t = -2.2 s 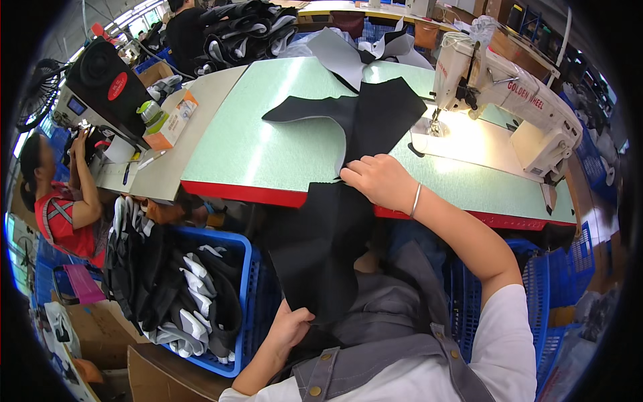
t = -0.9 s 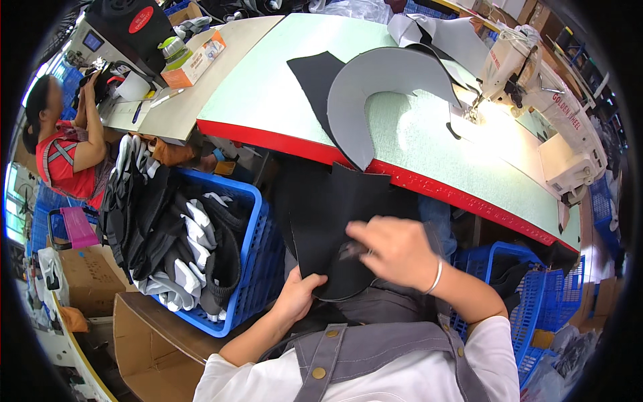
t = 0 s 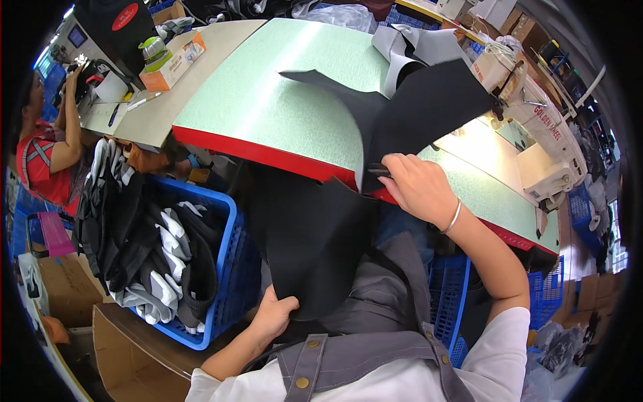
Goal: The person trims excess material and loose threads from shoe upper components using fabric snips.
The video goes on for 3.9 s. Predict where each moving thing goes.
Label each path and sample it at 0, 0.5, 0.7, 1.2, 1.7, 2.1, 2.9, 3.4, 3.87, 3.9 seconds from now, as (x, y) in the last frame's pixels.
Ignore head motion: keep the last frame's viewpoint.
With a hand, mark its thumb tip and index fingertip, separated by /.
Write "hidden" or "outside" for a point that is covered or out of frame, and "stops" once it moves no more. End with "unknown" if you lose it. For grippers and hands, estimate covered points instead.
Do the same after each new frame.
fabric snips: (378, 170) (356, 197) (350, 197) (347, 192) (329, 318) (328, 319) (356, 188) (358, 169) (322, 322) (320, 323)
stack of black shoe uppers: (311, 241) (312, 252) (309, 253) (308, 252) (278, 250) (306, 248) (316, 252) (314, 246) (293, 235) (293, 236)
black and grey shoe upper: (392, 116) (396, 129) (388, 133) (387, 131) (336, 208) (322, 234) (326, 247) (322, 245) (293, 231) (292, 232)
black and grey shoe upper: (407, 55) (407, 55) (407, 55) (407, 55) (386, 104) (389, 124) (389, 124) (396, 117) (358, 231) (357, 232)
black and grey shoe upper: hidden hidden hidden (425, 64) (425, 64) (425, 64) (425, 64) (425, 64) (377, 114) (377, 115)
left hand: (300, 306)/(299, 275) (302, 315)/(311, 296) (303, 317)/(313, 301) (305, 320)/(314, 301) (302, 283)/(313, 272) (309, 287)/(315, 266) (299, 308)/(302, 282) (304, 292)/(306, 269) (319, 295)/(319, 272) (320, 295)/(319, 273)
right hand: (389, 180)/(391, 168) (371, 199)/(372, 196) (367, 202)/(367, 198) (366, 201)/(358, 188) (339, 295)/(338, 291) (335, 304)/(318, 292) (375, 194)/(372, 189) (371, 164)/(365, 158) (338, 311)/(330, 302) (339, 313)/(331, 304)

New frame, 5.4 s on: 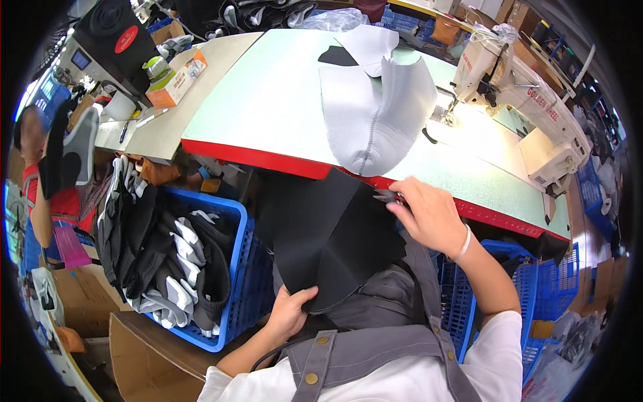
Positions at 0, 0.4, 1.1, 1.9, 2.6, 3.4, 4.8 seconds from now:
fabric snips: (390, 197) (361, 178) (335, 112) (350, 314) (401, 313) (482, 184) (369, 224)
stack of black shoe uppers: (323, 241) (327, 244) (324, 245) (302, 265) (296, 244) (312, 241) (319, 246)
black and grey shoe upper: (334, 239) (335, 242) (330, 242) hidden hidden (316, 240) hidden
black and grey shoe upper: (375, 116) (375, 116) (388, 86) (368, 224) (388, 236) (391, 169) (328, 243)
black and grey shoe upper: (362, 48) (362, 48) (362, 48) (370, 105) (338, 119) stops
left hand: (314, 292)/(311, 271) (313, 300)/(312, 274) (304, 283)/(312, 270) (312, 282)/(330, 273) (325, 289)/(326, 272) (324, 286)/(326, 269) (317, 300)/(316, 275)
right hand: (393, 208)/(396, 193) (379, 188)/(375, 181) (354, 106)/(355, 103) (340, 287)/(332, 284) (388, 322)/(387, 341) (448, 176)/(438, 179) (365, 226)/(365, 202)

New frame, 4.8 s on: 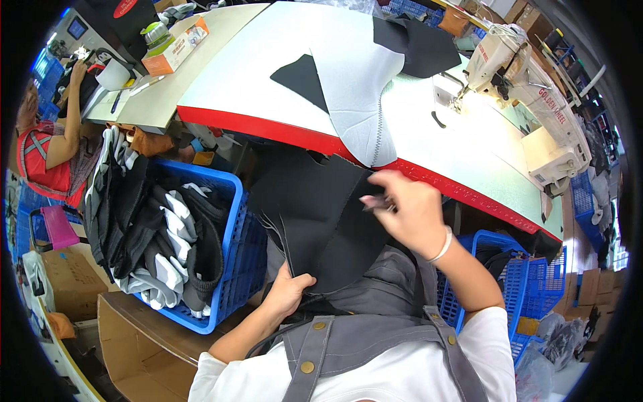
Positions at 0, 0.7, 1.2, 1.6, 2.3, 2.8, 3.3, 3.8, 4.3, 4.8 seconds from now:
fabric snips: (377, 203) (376, 174) (384, 175) (383, 174) (387, 146) (375, 223) (333, 290) (311, 240) (377, 248) (348, 207)
stack of black shoe uppers: (320, 223) (324, 226) (327, 222) (326, 221) (323, 221) (310, 218) (310, 209) (304, 225) (311, 231) (312, 225)
black and grey shoe upper: (330, 221) (335, 223) (337, 221) (337, 220) (331, 219) (312, 215) (312, 204) hidden hidden hidden
black and grey shoe upper: (352, 92) (352, 92) (352, 92) (352, 92) (359, 68) (400, 145) (386, 229) (347, 193) (326, 207) (320, 220)
black and grey shoe upper: (417, 45) (417, 45) (417, 45) (417, 45) (417, 45) (393, 47) (406, 102) stops
left hand: (315, 280)/(314, 253) (312, 284)/(315, 257) (313, 282)/(316, 255) (315, 281)/(319, 255) (312, 282)/(316, 256) (318, 261)/(324, 251) (326, 266)/(329, 255) (314, 278)/(318, 259) (317, 265)/(319, 250) (313, 283)/(316, 257)
right hand: (372, 205)/(374, 180) (376, 177)/(387, 177) (383, 178)/(392, 175) (383, 178)/(396, 173) (371, 133)/(376, 130) (386, 210)/(383, 204) (342, 285)/(329, 272) (313, 233)/(297, 217) (354, 233)/(360, 219) (348, 210)/(352, 189)

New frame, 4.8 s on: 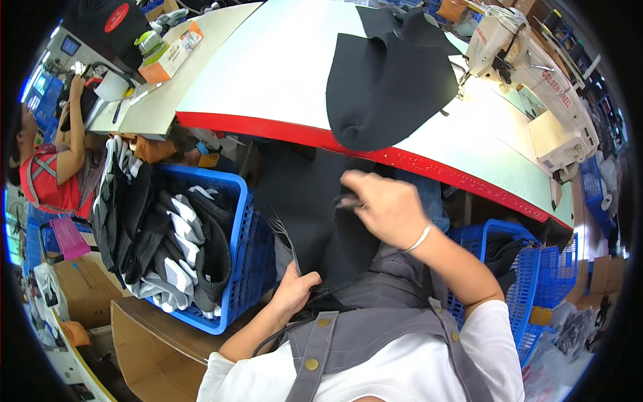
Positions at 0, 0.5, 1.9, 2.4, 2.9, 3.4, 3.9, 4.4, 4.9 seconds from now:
fabric snips: (349, 202) (353, 151) (332, 294) (303, 216) (284, 224) (346, 219) (377, 179) (395, 180) (347, 209)
stack of black shoe uppers: (316, 221) (322, 220) (301, 212) (309, 220) (317, 215) (321, 221) (324, 224) (321, 222) (310, 216)
black and grey shoe upper: (390, 92) (390, 92) (338, 193) (330, 185) (331, 202) (328, 214) (335, 220) (330, 218) (309, 213)
black and grey shoe upper: (400, 24) (400, 24) (377, 94) (377, 98) (377, 98) (377, 98) (377, 98) (377, 98) (363, 118)
left hand: (320, 279)/(322, 253) (324, 278)/(326, 253) (314, 257)/(331, 249) (328, 269)/(328, 255) (333, 265)/(326, 243) (323, 279)/(319, 247) (321, 282)/(321, 253) (320, 282)/(319, 252) (317, 255)/(326, 246)
right hand: (350, 205)/(352, 183) (372, 156)/(366, 150) (335, 280)/(331, 273) (304, 216)/(315, 193) (295, 229)/(301, 219) (342, 217)/(342, 192) (380, 183)/(391, 182) (389, 192)/(398, 173) (365, 196)/(362, 185)

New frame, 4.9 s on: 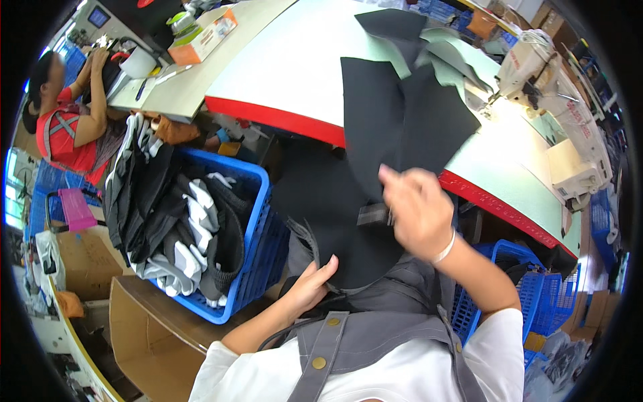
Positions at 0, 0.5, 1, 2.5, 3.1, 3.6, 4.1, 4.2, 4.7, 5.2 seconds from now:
fabric snips: (374, 214) (358, 293) (419, 193) (348, 292) (431, 150) (404, 141) (413, 130) (415, 125) (348, 296) (437, 165)
stack of black shoe uppers: (332, 216) (321, 217) (337, 222) (340, 216) (350, 215) (349, 217) (348, 216) (351, 213) (339, 220) (354, 216)
black and grey shoe upper: (402, 126) (365, 196) (357, 204) hidden hidden hidden hidden hidden hidden hidden
black and grey shoe upper: (414, 40) (410, 108) (411, 112) (363, 195) (361, 211) (360, 212) (358, 213) (361, 211) hidden hidden
black and grey shoe upper: hidden (439, 43) (439, 43) (439, 43) (439, 43) (402, 78) (405, 72) (411, 69) (357, 201) (366, 213)
left hand: (335, 255)/(342, 248) (341, 272)/(346, 257) (335, 281)/(336, 254) (331, 260)/(354, 253) (336, 278)/(338, 253) (342, 282)/(338, 250) (343, 261)/(346, 250) (341, 266)/(341, 247) (344, 268)/(351, 251) (342, 272)/(344, 256)
right hand: (393, 203)/(392, 191) (365, 287)/(356, 279) (429, 193)/(435, 204) (363, 279)/(350, 272) (432, 154)/(438, 149) (409, 147)/(413, 149) (429, 130)/(424, 123) (432, 122)/(431, 118) (361, 288)/(355, 279) (434, 179)/(442, 161)

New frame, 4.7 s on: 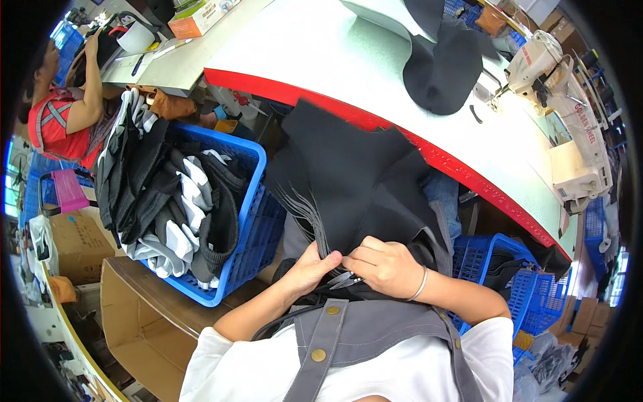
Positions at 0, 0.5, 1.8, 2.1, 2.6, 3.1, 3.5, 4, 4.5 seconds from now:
fabric snips: (345, 280) (439, 148) (449, 116) (437, 129) (427, 154) (359, 274) (398, 245) (363, 248) (360, 247)
stack of black shoe uppers: (337, 201) (351, 198) (353, 198) (352, 197) (350, 195) (325, 209) (327, 216) stops
black and grey shoe upper: (357, 181) (365, 194) (366, 195) (365, 194) (363, 192) hidden hidden hidden hidden
black and grey shoe upper: (440, 65) (440, 65) (440, 65) (439, 70) (448, 80) (377, 172) stops
black and grey shoe upper: hidden (442, 11) (442, 11) (442, 11) (436, 14) (417, 55) (414, 67) stops
left hand: (341, 251)/(348, 234) (338, 256)/(340, 239) (334, 258)/(333, 237) (331, 258)/(332, 236) (331, 259)/(331, 232) (333, 242)/(346, 236) (341, 238)/(345, 240) stops
right hand: (358, 272)/(352, 263) (436, 162)/(445, 144) (450, 114)/(451, 83) (446, 136)/(433, 98) (423, 156)/(424, 117) (368, 260)/(352, 250) (382, 251)/(372, 232) (374, 257)/(374, 244) (371, 255)/(375, 242)

